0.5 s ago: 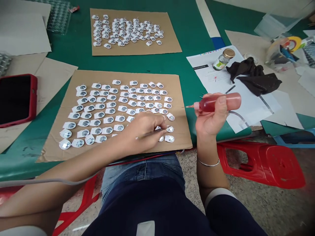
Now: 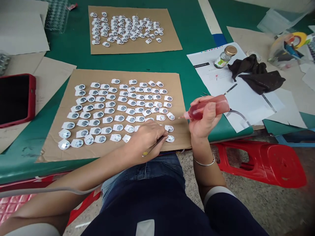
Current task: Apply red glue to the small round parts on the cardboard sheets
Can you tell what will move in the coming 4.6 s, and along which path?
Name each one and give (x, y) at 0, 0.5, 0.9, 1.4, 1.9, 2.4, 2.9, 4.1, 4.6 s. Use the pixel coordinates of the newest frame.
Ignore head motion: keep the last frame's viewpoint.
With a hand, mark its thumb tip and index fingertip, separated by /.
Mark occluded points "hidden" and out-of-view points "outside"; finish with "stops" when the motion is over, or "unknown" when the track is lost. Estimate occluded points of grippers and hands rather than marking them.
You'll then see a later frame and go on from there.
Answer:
red glue squeeze bottle: (208, 108) (191, 112) (185, 112) (184, 111) (184, 110) (185, 109) (188, 110) (199, 123) (198, 123)
thin metal tool with yellow band: (155, 145) (161, 160) (164, 163) (163, 163) (164, 163) (163, 163) (160, 152) (152, 128) (152, 128)
left hand: (165, 136)/(166, 139) (167, 144)/(166, 149) (169, 145)/(168, 149) (169, 145)/(167, 150) (169, 146)/(168, 150) (168, 145)/(167, 149) (165, 140)/(164, 145) (164, 131)/(165, 131) (163, 131)/(166, 132)
right hand: (210, 104)/(201, 103) (183, 110)/(183, 110) (174, 113)/(175, 114) (173, 112)/(174, 114) (174, 111)/(175, 111) (175, 108)/(175, 112) (177, 109)/(179, 109) (191, 121)/(192, 120) (189, 121)/(191, 119)

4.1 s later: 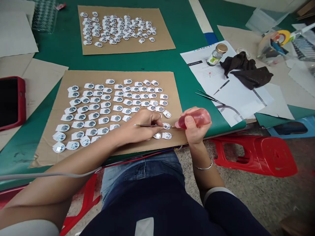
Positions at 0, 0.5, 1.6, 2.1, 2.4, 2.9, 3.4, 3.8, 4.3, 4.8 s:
red glue squeeze bottle: (194, 119) (193, 119) (191, 121) (192, 121) (191, 121) (189, 121) (208, 112) (199, 115) (199, 117) (185, 120)
thin metal tool with yellow band: (149, 126) (149, 126) (149, 125) (149, 125) (150, 125) (149, 124) (143, 119) (147, 157) (154, 159) (162, 173)
left hand: (160, 128)/(162, 129) (159, 129)/(163, 129) (162, 128)/(162, 130) (161, 129)/(161, 129) (161, 128)/(162, 130) (163, 129)/(162, 129) (160, 124)/(158, 123) (160, 148)/(161, 151) (163, 147)/(164, 151) (169, 153)/(167, 158)
right hand: (186, 117)/(187, 116) (184, 117)/(186, 115) (184, 120)/(185, 119) (184, 120)/(185, 118) (183, 121)/(185, 119) (181, 121)/(182, 119) (222, 105)/(204, 107) (202, 110)/(195, 105) (202, 114)/(196, 110) (177, 122)/(177, 117)

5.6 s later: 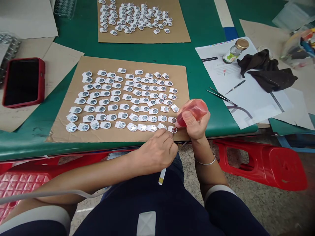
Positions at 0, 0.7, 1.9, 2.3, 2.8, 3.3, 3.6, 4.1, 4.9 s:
red glue squeeze bottle: (192, 113) (196, 111) (213, 125) (206, 124) (204, 126) (205, 127) (205, 127) (204, 127) (200, 127)
thin metal tool with yellow band: (165, 165) (165, 164) (158, 123) (157, 122) (157, 123) (157, 122) stops
left hand: (174, 146)/(171, 150) (173, 145)/(170, 149) (167, 129)/(169, 132) stops
right hand: (182, 113)/(184, 109) (186, 110)/(188, 107) (212, 124)/(209, 119) (199, 123)/(200, 118) (195, 126)/(199, 119) (197, 128)/(199, 120) (196, 128)/(199, 120) (197, 129)/(198, 121) (192, 132)/(193, 121)

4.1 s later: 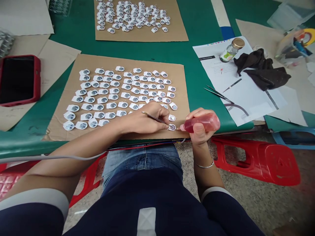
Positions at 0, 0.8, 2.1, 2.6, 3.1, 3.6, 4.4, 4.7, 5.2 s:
red glue squeeze bottle: (201, 123) (198, 123) (189, 115) (179, 114) (179, 113) (179, 113) (183, 112) (184, 113) (184, 118)
thin metal tool with yellow band: (156, 119) (156, 117) (140, 139) (147, 158) (147, 159) (147, 159) (144, 147) (145, 128) (143, 116)
left hand: (165, 127)/(167, 129) (165, 127)/(167, 129) (152, 132)/(153, 136) (154, 142)/(152, 147) (154, 142)/(153, 147) (153, 142)/(152, 148) (151, 136)/(152, 142) (151, 128)/(153, 133) (154, 126)/(155, 128)
right hand: (195, 125)/(196, 117) (190, 128)/(191, 118) (183, 115)/(184, 108) (168, 114)/(172, 109) (169, 113)/(172, 109) (169, 113)/(172, 108) (171, 112)/(176, 108) (173, 112)/(177, 109) (173, 117)/(179, 111)

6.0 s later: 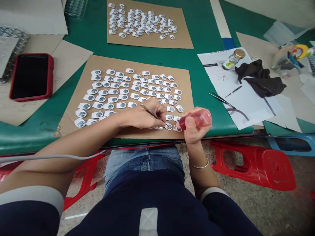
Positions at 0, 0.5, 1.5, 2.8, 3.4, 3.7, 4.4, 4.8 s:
red glue squeeze bottle: (195, 120) (195, 121) (194, 122) (229, 100) (206, 96) (207, 97) (195, 98) (186, 101)
thin metal tool with yellow band: (153, 114) (153, 113) (154, 113) (151, 111) (153, 119) (153, 120) (155, 132) (158, 144)
left hand: (164, 126)/(163, 125) (164, 126)/(163, 125) (163, 126)/(164, 125) (165, 123)/(164, 122) (161, 119)/(165, 121) (161, 119)/(165, 121) (163, 123)/(161, 129) (170, 127)/(163, 133)
right hand: (186, 119)/(190, 114) (187, 120)/(191, 115) (186, 122)/(189, 116) (250, 93)/(228, 89) (209, 90)/(203, 92) (210, 90)/(205, 93) (191, 93)/(188, 95) (177, 99)/(177, 102)

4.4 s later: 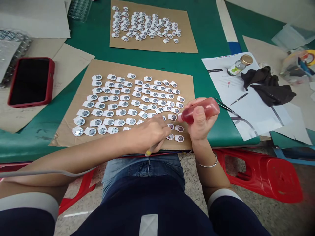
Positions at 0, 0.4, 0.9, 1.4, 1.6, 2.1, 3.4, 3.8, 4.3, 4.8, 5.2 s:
red glue squeeze bottle: (200, 111) (189, 113) (187, 112) (187, 111) (187, 111) (190, 111) (202, 124) (199, 123) stops
thin metal tool with yellow band: (156, 144) (158, 157) (159, 157) (159, 156) (159, 156) (159, 155) (155, 143) (155, 144) (155, 142) (155, 137) (155, 137)
left hand: (164, 135)/(163, 141) (172, 140)/(164, 145) (171, 139)/(164, 145) (171, 140)/(164, 145) (171, 139)/(164, 145) (170, 139)/(164, 143) (165, 134)/(165, 140) (166, 134)/(162, 141) (164, 134)/(165, 139) stops
right hand: (196, 107)/(192, 107) (180, 111)/(180, 112) (176, 112)/(179, 112) (177, 110)/(179, 111) (177, 109)/(179, 109) (179, 108)/(181, 109) (190, 119)/(196, 117) (187, 119)/(193, 117) (186, 120)/(194, 118) (187, 122)/(193, 119) (186, 119)/(193, 117)

